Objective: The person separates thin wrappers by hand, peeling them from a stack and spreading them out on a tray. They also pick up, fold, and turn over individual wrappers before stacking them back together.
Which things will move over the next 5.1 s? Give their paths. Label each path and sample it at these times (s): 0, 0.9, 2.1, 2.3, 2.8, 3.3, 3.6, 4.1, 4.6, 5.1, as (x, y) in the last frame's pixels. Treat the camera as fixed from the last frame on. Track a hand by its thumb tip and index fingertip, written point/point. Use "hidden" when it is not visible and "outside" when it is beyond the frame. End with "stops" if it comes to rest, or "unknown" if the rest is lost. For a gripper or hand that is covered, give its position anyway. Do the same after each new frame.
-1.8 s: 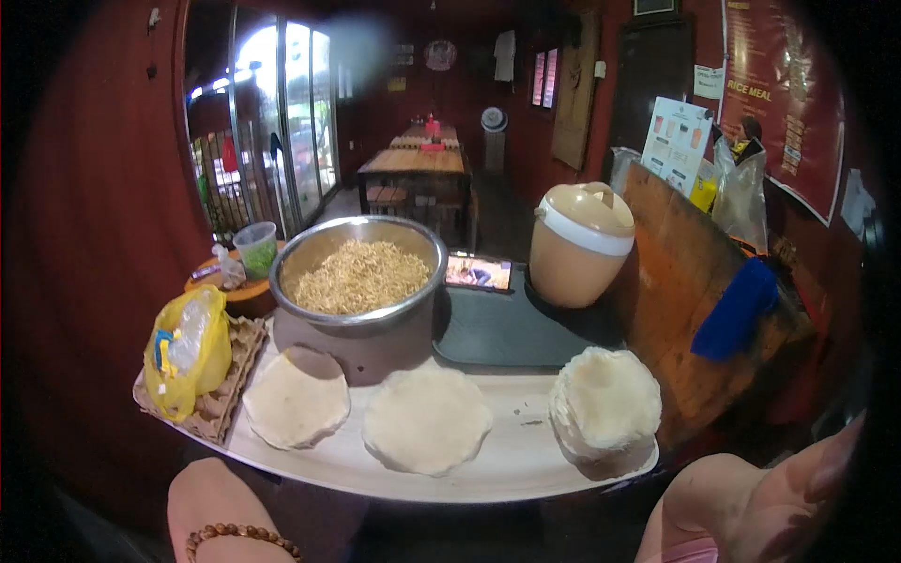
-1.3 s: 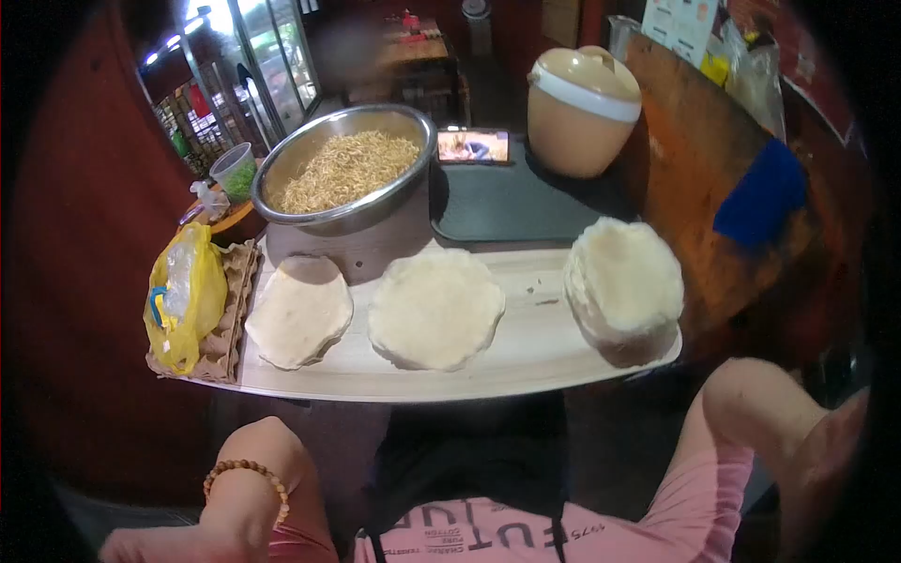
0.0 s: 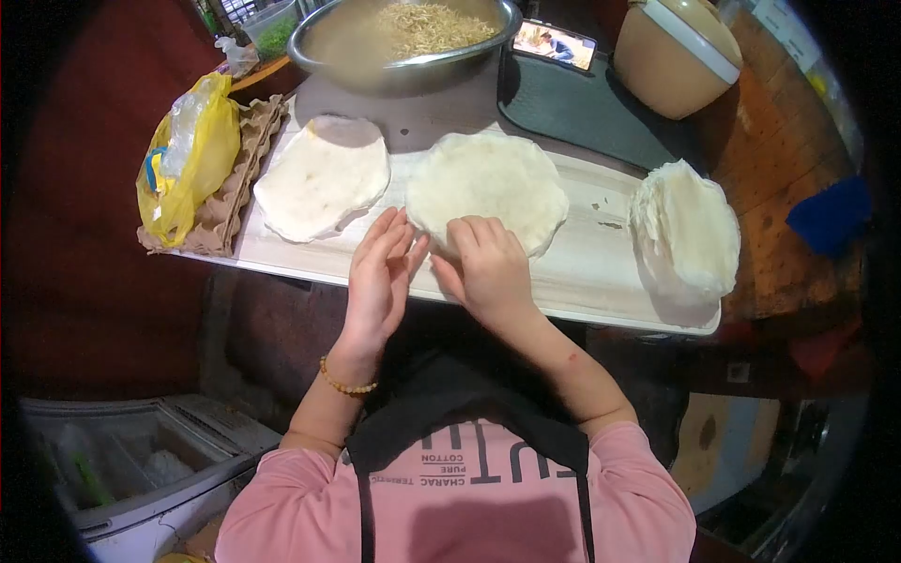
stack of thin round wrappers: (486, 190) (516, 177) (533, 183) (529, 194) (513, 236) (507, 244) (494, 235) (482, 220) (454, 224) (504, 207)
thin round wrapper: hidden hidden hidden hidden (543, 186) (550, 191) (565, 202) (586, 195) (621, 222) (693, 209)
left hand: (393, 220)/(400, 206) (490, 211)/(473, 173) (502, 210)/(486, 181) (501, 221)/(485, 183) (484, 226)/(469, 190) (490, 222)/(490, 207) (463, 177)/(465, 186) (429, 169)/(432, 183) (378, 192)/(386, 195) (448, 179)/(445, 171)
right hand: (439, 262)/(453, 231) (514, 223)/(514, 212) (515, 225)/(523, 208) (534, 211)/(535, 206) (577, 191)/(575, 189) (541, 194)/(551, 191) (578, 175)/(579, 187) (645, 167)/(640, 189) (693, 183)/(684, 204) (744, 159)/(728, 165)

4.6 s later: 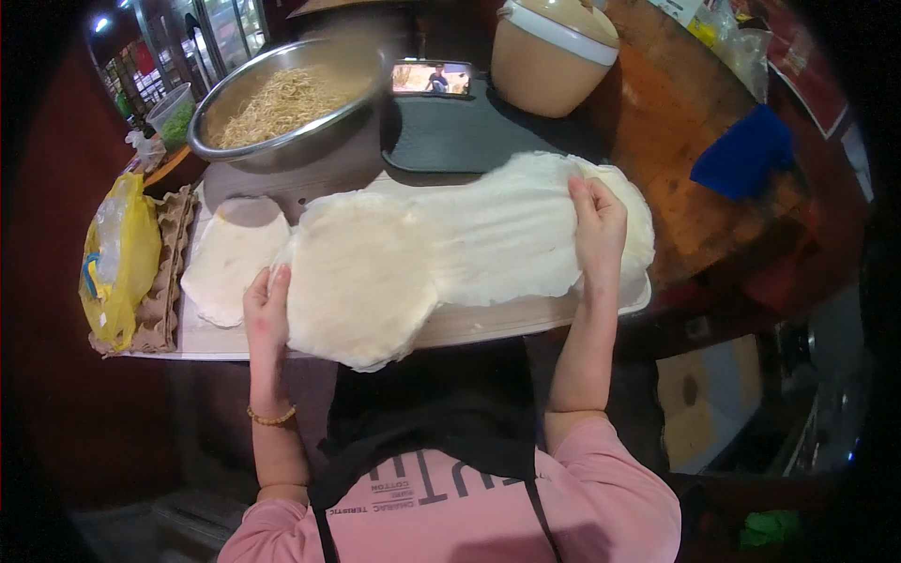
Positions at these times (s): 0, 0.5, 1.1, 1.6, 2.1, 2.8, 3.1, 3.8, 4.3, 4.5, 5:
stack of thin round wrappers: (362, 279) (406, 250) (410, 248) (408, 250) (411, 238) (424, 237) (427, 241) (420, 243) stops
thin round wrapper: (510, 236) (580, 202) (597, 213) (590, 214) stops
left hand: (285, 267)/(294, 267) (343, 240)/(342, 232) (354, 250)/(347, 236) (347, 256)/(347, 241) (372, 283)/(373, 256) (389, 288)/(391, 259) (392, 286)/(391, 258) (391, 280)/(386, 257) (379, 275)/(370, 251) (393, 285)/(369, 245) (396, 289)/(373, 239)
right hand: (575, 177)/(572, 199) (624, 137)/(609, 147) (644, 198)/(644, 200) (574, 206)/(584, 191) (397, 301)/(398, 278) (409, 295)/(410, 279) (417, 286)/(418, 278) (399, 283)/(408, 278) (416, 309)/(417, 286) (415, 309)/(416, 288) (415, 297)/(415, 281)

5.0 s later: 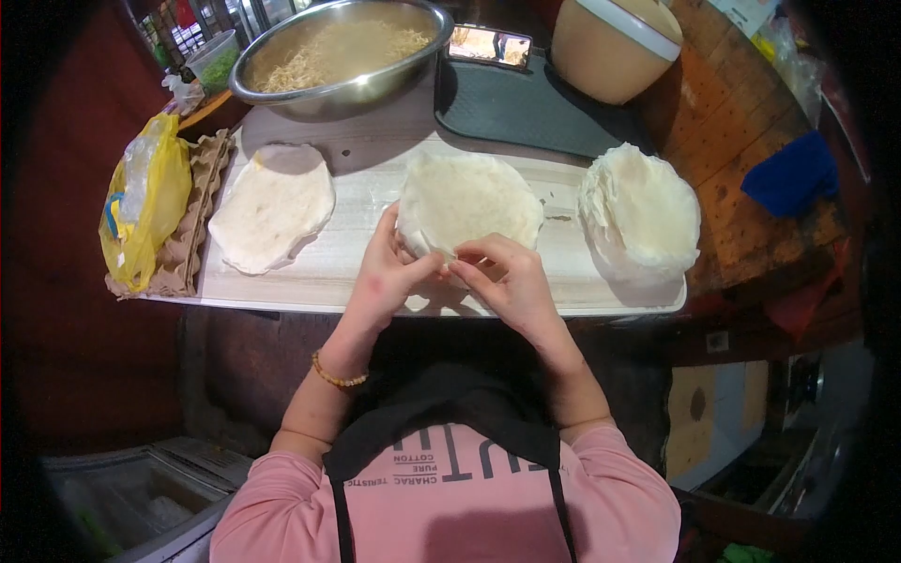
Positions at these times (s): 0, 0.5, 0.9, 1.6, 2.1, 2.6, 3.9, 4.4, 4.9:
left hand: (441, 252)/(422, 198) (441, 256)/(423, 198) (413, 228)/(401, 188) (428, 238)/(420, 230) (405, 221)/(417, 212) (435, 242)/(434, 207) (435, 238)/(441, 212) (441, 239)/(446, 210) (442, 237)/(449, 205)
right hand: (459, 263)/(461, 246) (461, 260)/(462, 251) (462, 275)/(462, 239) (454, 272)/(459, 255) (463, 288)/(460, 255) (471, 263)/(470, 244) (455, 246)/(462, 229) (465, 247)/(466, 230) (464, 246)/(471, 226)

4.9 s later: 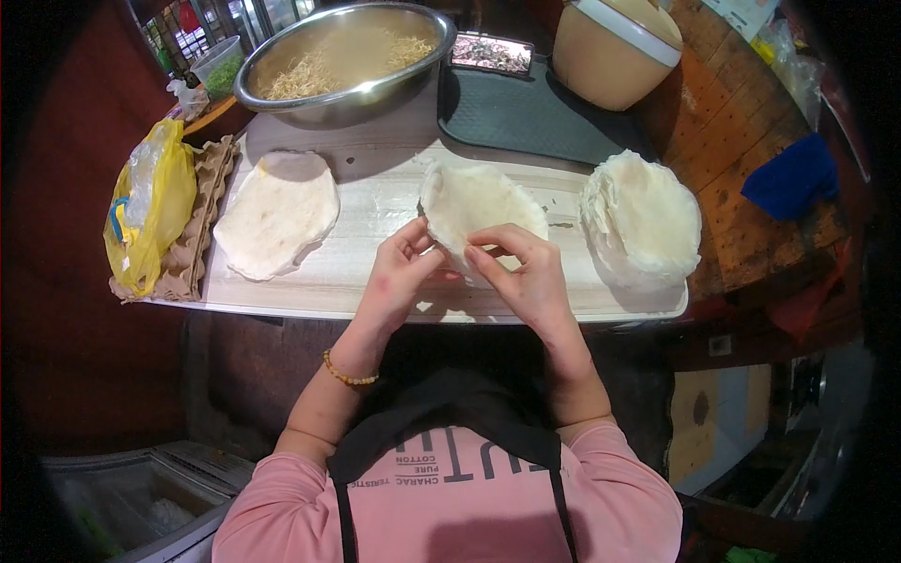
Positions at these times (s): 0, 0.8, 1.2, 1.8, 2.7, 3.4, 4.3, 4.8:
stack of thin round wrappers: (483, 211) (484, 213) (480, 211) (480, 211) (476, 208) (475, 207) (463, 243) (461, 262)
left hand: (446, 245)/(453, 213) (449, 244)/(447, 240) (438, 240)/(436, 235) (439, 241)/(437, 239) (447, 246)/(436, 228) (436, 246)/(425, 212) (423, 242)/(414, 211) (425, 253)/(423, 220)
right hand: (468, 253)/(475, 234) (484, 243)/(486, 237) (474, 268)/(483, 253) (480, 251)/(482, 246) (462, 245)/(465, 237) (472, 231)/(476, 224) (482, 217)/(484, 211) (473, 230)/(469, 213)

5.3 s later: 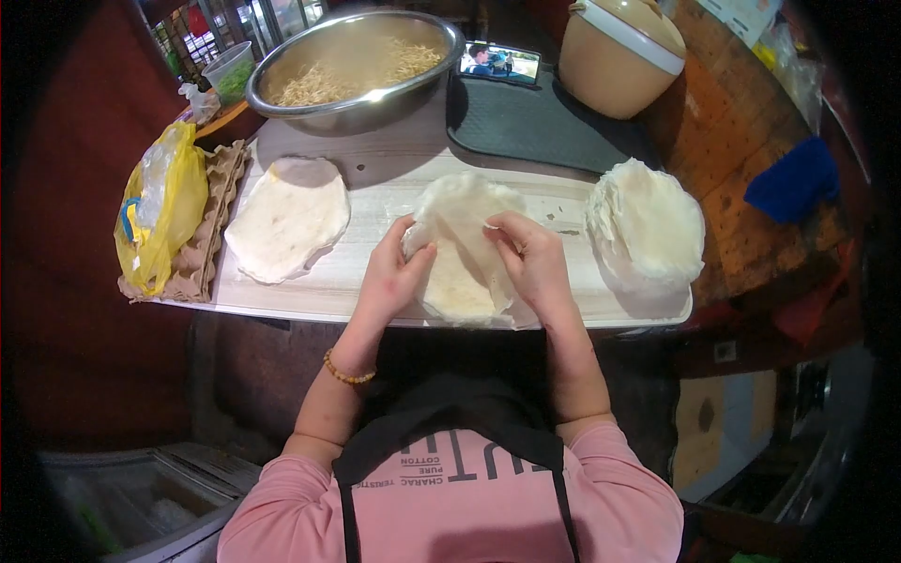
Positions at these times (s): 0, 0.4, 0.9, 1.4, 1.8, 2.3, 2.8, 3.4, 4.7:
stack of thin round wrappers: (456, 267) (448, 249) (440, 241) (431, 235) (417, 245) (427, 256) (470, 238) (473, 234) (497, 222)
thin round wrapper: (481, 225) (493, 217) (494, 203) (512, 213) (545, 227) (591, 228) (652, 221) stops
left hand: (430, 244)/(422, 218) (416, 235)/(407, 209) (401, 207)/(398, 215) (390, 208)/(383, 216) (357, 224)/(361, 220) (361, 236)/(353, 232) (415, 217)/(418, 203) (409, 217)/(415, 209) (459, 265)/(451, 219)
right hand: (491, 233)/(490, 222) (529, 208)/(528, 199) (533, 182)/(531, 196) (566, 179)/(561, 192) (612, 188)/(604, 207) (627, 174)/(620, 194) (695, 210)/(689, 222) (667, 205)/(677, 186) (486, 260)/(488, 250)

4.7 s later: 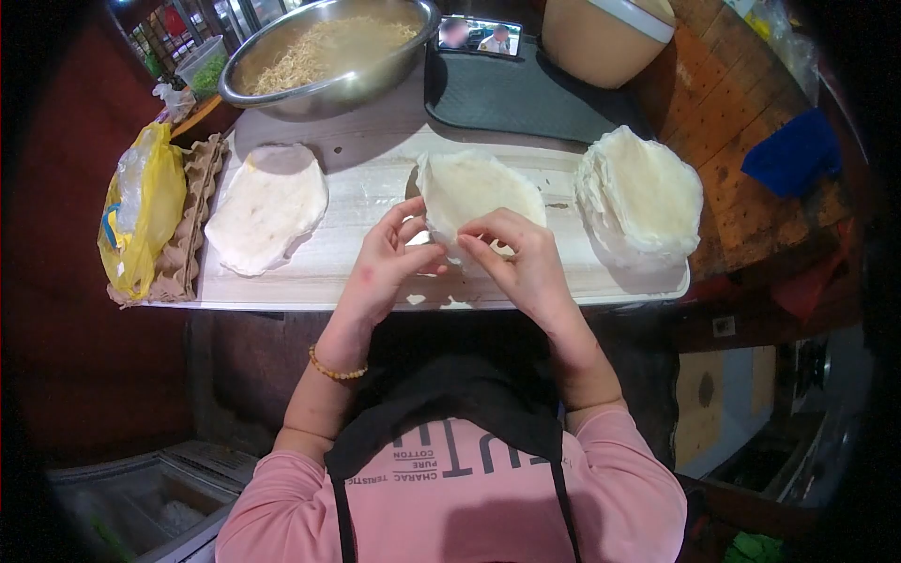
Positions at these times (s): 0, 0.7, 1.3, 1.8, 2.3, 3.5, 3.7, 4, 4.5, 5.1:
stack of thin round wrappers: (479, 197) (482, 195) (490, 191) (483, 195) (464, 210) (452, 223) (445, 219) (432, 222) (400, 204) (340, 196)
thin round wrapper: hidden hidden hidden hidden (488, 197) (479, 175) (485, 180) (497, 196) (529, 198) (577, 185)
left hand: (440, 244)/(430, 197) (450, 238)/(432, 198) (456, 240)/(452, 230) (454, 230)/(439, 208) (443, 228)/(434, 214) (425, 219)/(418, 205) (412, 219)/(404, 205) (382, 226)/(383, 194) (336, 215)/(327, 192) (279, 196)/(264, 185)
right hand: (467, 237)/(469, 226) (468, 231)/(473, 230) (462, 229)/(473, 218) (474, 218)/(482, 216) (471, 218)/(480, 218) (503, 192)/(504, 194) (516, 190)/(512, 190) (543, 181)/(540, 182) (582, 173)/(574, 177) (627, 151)/(625, 153)

